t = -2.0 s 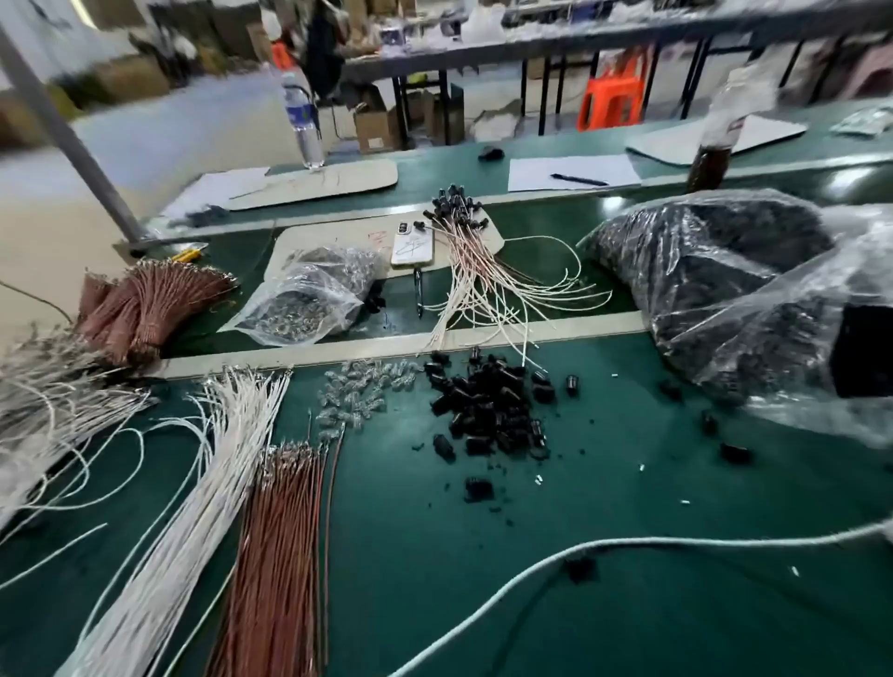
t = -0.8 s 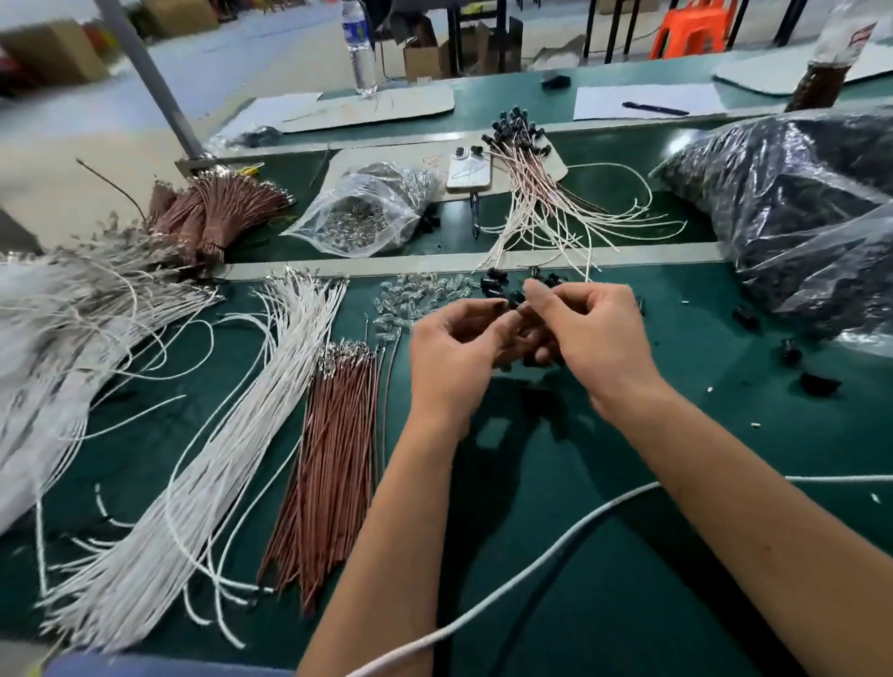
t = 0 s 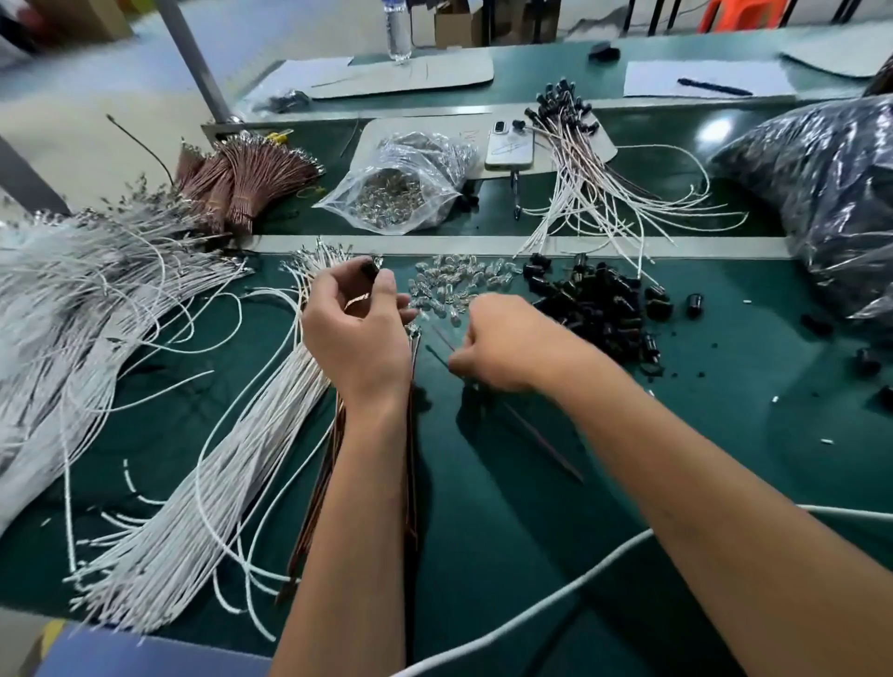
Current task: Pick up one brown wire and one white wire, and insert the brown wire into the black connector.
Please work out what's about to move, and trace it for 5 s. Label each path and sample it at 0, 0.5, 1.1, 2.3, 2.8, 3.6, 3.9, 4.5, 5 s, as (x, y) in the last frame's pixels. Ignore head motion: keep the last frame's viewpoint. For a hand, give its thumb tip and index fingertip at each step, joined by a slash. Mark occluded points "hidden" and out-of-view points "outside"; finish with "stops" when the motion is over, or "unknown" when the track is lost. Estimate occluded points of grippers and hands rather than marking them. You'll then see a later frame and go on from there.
black plastic connector: (370, 271) (615, 312) (578, 307) (604, 309) (602, 308) (598, 304) (595, 303) (609, 308) (613, 306)
brown wire: (509, 409) (711, 252) (726, 261) (754, 266) (761, 284) (741, 288) (741, 288) (753, 289) (630, 299)
left hand: (379, 273)/(371, 269) (620, 326)/(611, 310) (585, 324)/(566, 307) (591, 318)/(595, 304) (593, 323)/(594, 302) (597, 316)/(587, 297) (596, 319)/(574, 293) (610, 326)/(597, 305) (616, 322)/(600, 313)
right hand: (455, 358)/(486, 354) (711, 249)/(723, 241) (683, 279)/(683, 282) (676, 280)/(684, 278) (646, 297)/(664, 289) (644, 304)/(659, 296) (648, 301)/(651, 295) (628, 306)/(634, 306) (631, 294)/(609, 300)

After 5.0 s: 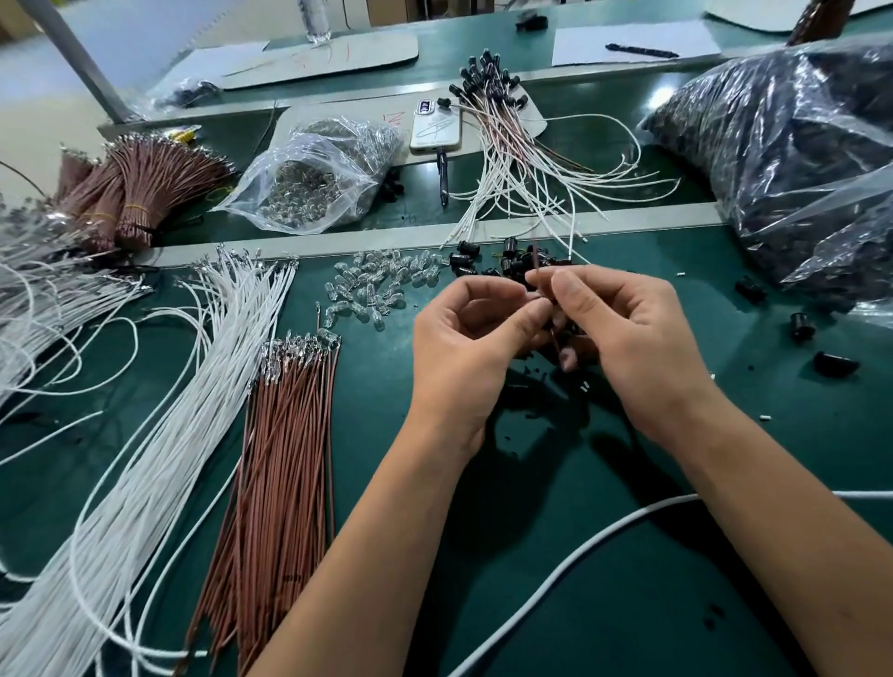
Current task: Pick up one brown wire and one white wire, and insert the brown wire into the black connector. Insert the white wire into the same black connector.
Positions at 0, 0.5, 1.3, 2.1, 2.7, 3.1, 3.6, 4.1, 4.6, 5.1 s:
black plastic connector: (537, 296) (515, 297) (500, 285) (503, 284) (224, 294) (239, 316) (264, 276) (501, 193) (512, 221) (521, 307)
brown wire: (544, 290) (444, 239) (556, 416) (556, 409) (323, 402) (328, 430) (325, 409) (505, 372) (525, 364) (488, 420)
white wire: hidden hidden hidden hidden hidden hidden (282, 206) (497, 273) (535, 251) (626, 202)
left hand: (542, 313)/(525, 305) (510, 293)/(502, 281) (494, 292)/(491, 280) (513, 304)/(501, 290) (255, 296)/(240, 299) (259, 310)/(249, 315) (281, 289)/(269, 284) (493, 217)/(505, 217) (516, 236)/(523, 227) (513, 315)/(517, 289)
right hand: (555, 281)/(534, 289) (523, 323)/(530, 335) (522, 348)/(528, 366) (520, 337)/(525, 356) (306, 282)/(318, 292) (279, 299)/(272, 301) (290, 150)/(286, 162) (553, 130)/(537, 148) (531, 307)/(533, 319) (589, 257)/(590, 249)

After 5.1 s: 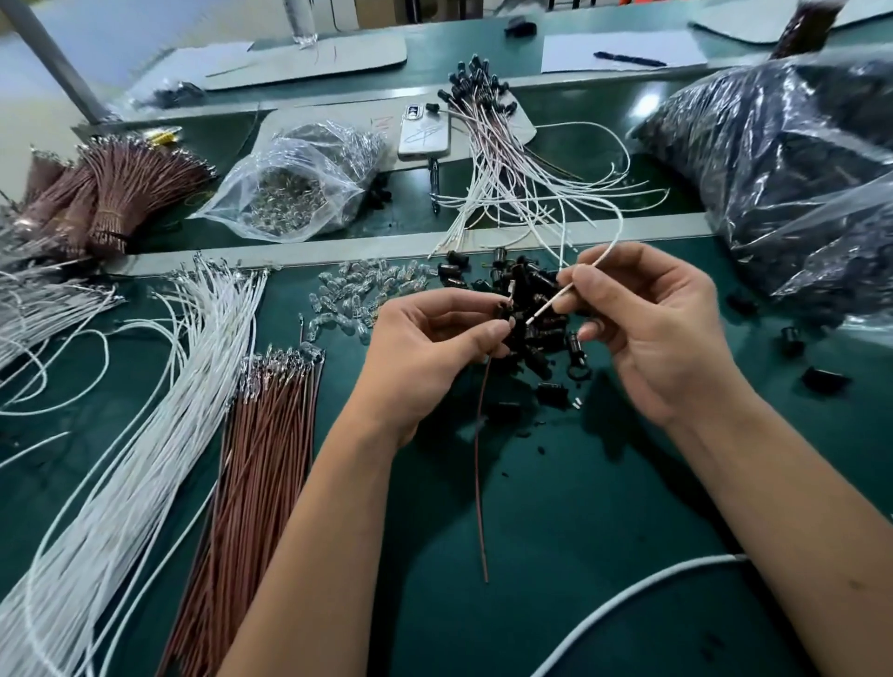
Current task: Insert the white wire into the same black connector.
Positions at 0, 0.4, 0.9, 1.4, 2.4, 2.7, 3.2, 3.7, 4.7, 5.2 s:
black plastic connector: (511, 322) (516, 325) (519, 319) (522, 320) (521, 306) (523, 309) (534, 312) (513, 290) (463, 259) (463, 263)
brown wire: (477, 440) (468, 446) (447, 435) (428, 437) hidden hidden hidden (512, 383) (545, 405) (519, 413)
white wire: (618, 216) (634, 203) (626, 212) (630, 223) (629, 243) (637, 250) (620, 234) (561, 244) (485, 321) (481, 326)
left hand: (503, 330)/(506, 303) (515, 342)/(519, 318) (512, 334)/(522, 312) (511, 331)/(523, 310) (516, 319)/(511, 301) (528, 328)/(509, 296) (535, 328)/(523, 309) (523, 307)/(506, 280) (476, 277)/(461, 263) (470, 276)/(462, 258)
right hand: (580, 272)/(581, 263) (579, 260)/(585, 252) (567, 271)/(572, 262) (560, 284)/(572, 279) (559, 291)/(567, 289) (567, 285)/(573, 287) (572, 265)/(552, 293) (546, 280)/(522, 312) (506, 382)/(511, 392) (486, 368)/(488, 389)

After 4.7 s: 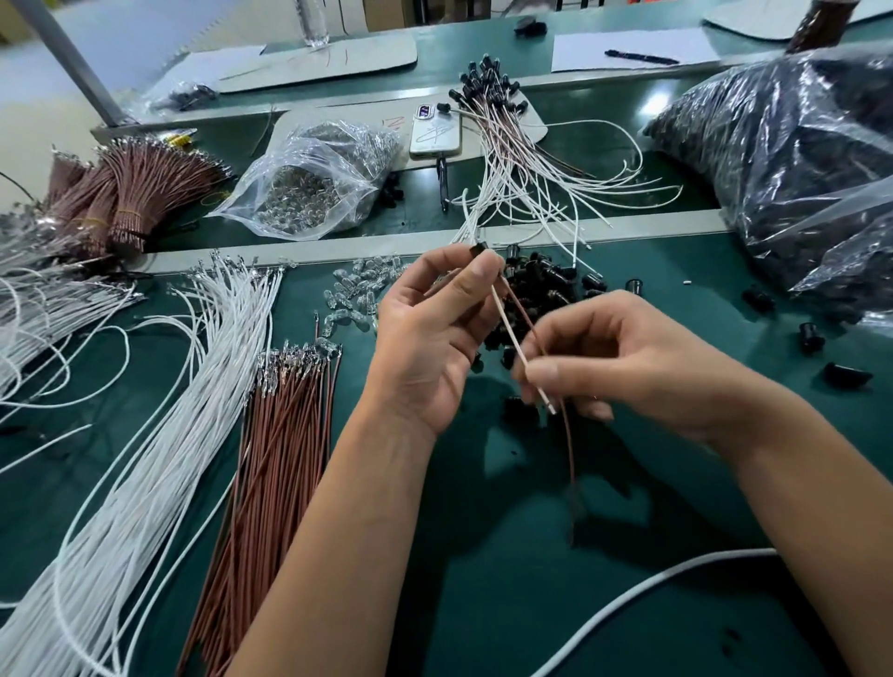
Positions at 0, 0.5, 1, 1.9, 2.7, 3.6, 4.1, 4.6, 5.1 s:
black plastic connector: (480, 253) (480, 257) (484, 268) (502, 273) (520, 283) (523, 297) stops
brown wire: (562, 398) (536, 406) (539, 423) (538, 423) (545, 423) (552, 424) (555, 427) (559, 433) (560, 436)
white wire: (502, 314) (498, 320) (547, 458) (553, 487) (565, 485) (561, 487) (570, 490) (575, 489) (577, 487)
left hand: (494, 270)/(478, 257) (487, 269)/(478, 252) (499, 278)/(482, 265) (518, 289)/(502, 273) (534, 299)/(513, 277) (524, 291)/(514, 272) (526, 297)/(513, 275) (518, 291)/(515, 276) (505, 277)/(509, 280)
right hand: (523, 375)/(528, 385) (503, 360)/(505, 381) (509, 359)/(517, 383) (517, 324)/(507, 342) (528, 305)/(522, 315) (519, 320)/(521, 333) (518, 335)/(522, 340) (521, 341)/(530, 350) (526, 329)/(522, 335)

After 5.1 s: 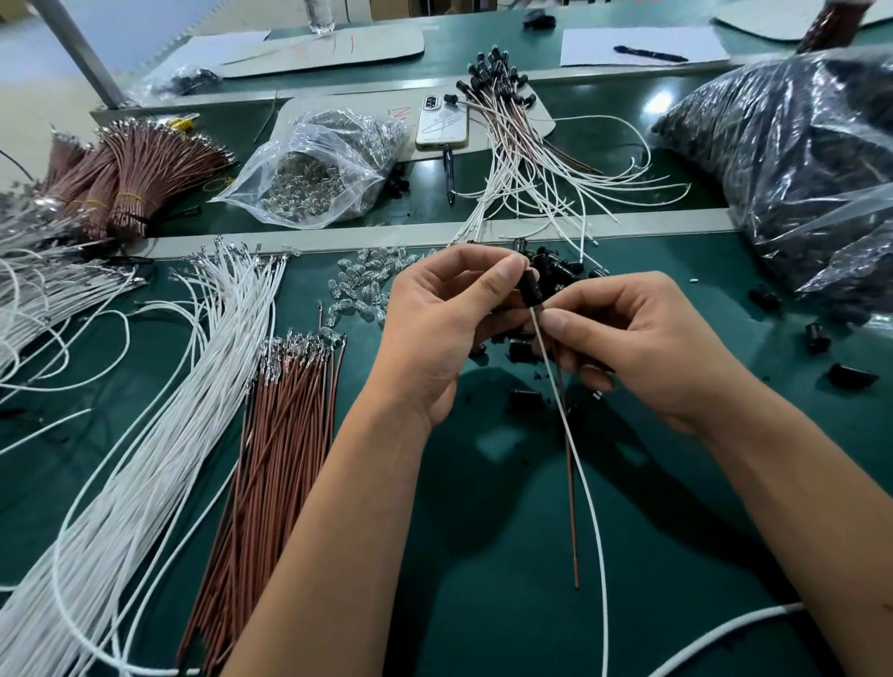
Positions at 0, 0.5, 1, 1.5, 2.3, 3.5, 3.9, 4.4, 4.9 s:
brown wire: (567, 430) (552, 422) (549, 409) (544, 411) (587, 392) (580, 422) (567, 425) (573, 419) (582, 414)
left hand: (515, 269)/(520, 272) (526, 267)/(530, 264) (520, 265)/(524, 262) (513, 264)/(521, 264) (521, 267)/(526, 261) (514, 268)/(523, 268) (518, 268)/(525, 267) (526, 281)/(520, 279) (531, 280)/(525, 278)
right hand: (536, 322)/(531, 328) (546, 311)/(544, 314) (549, 299)/(545, 295) (547, 303)/(538, 302) (550, 298)/(537, 305) (539, 314)/(540, 319) (542, 308)/(537, 310) (543, 311)/(538, 316) (546, 310)/(543, 316)

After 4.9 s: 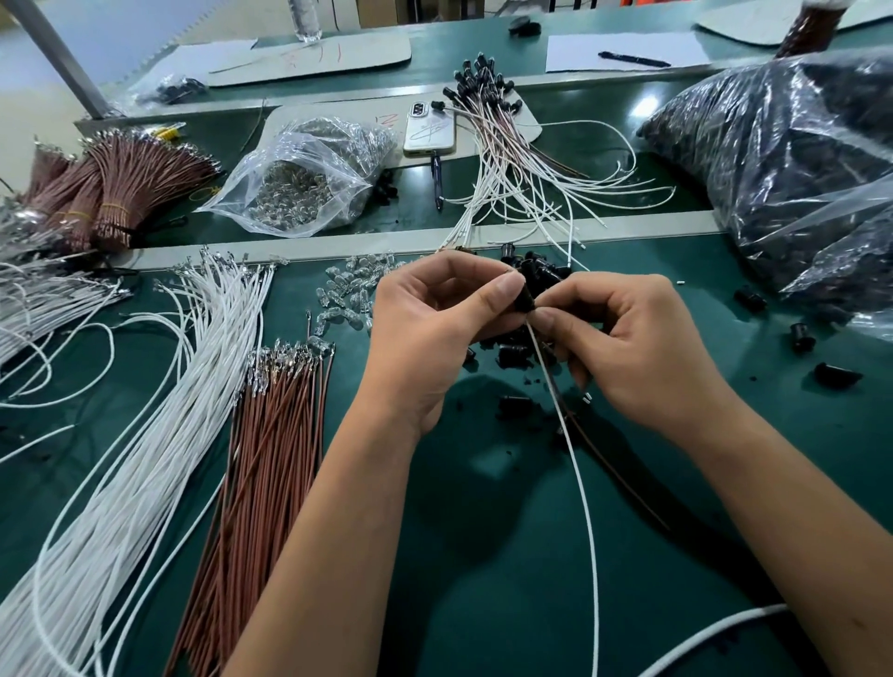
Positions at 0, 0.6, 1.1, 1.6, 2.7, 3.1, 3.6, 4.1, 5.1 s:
black plastic connector: (522, 296) (513, 293) (519, 305) (522, 302) (542, 293) (544, 292) (547, 294) (544, 288) (539, 282)
brown wire: (571, 419) (593, 413) (585, 417) (567, 427) (564, 426) (563, 425) (563, 425) (560, 421) (567, 409)
white wire: (579, 482) (578, 481) (587, 483) (571, 485) (573, 501) (573, 508) (570, 510) (571, 506) (562, 502)
left hand: (517, 286)/(511, 285) (501, 280)/(501, 280) (508, 292)/(509, 293) (519, 290)/(514, 284) (546, 322)/(527, 293) (554, 322)/(525, 290) (556, 326)/(527, 278) (547, 316)/(530, 288) (546, 312)/(531, 272)
right hand: (533, 316)/(530, 322) (525, 330)/(527, 329) (529, 326)/(529, 341) (525, 336)/(524, 343) (528, 328)/(534, 343) (525, 328)/(539, 343) (529, 328)/(541, 340) (528, 321)/(537, 335) (529, 311)/(522, 324)

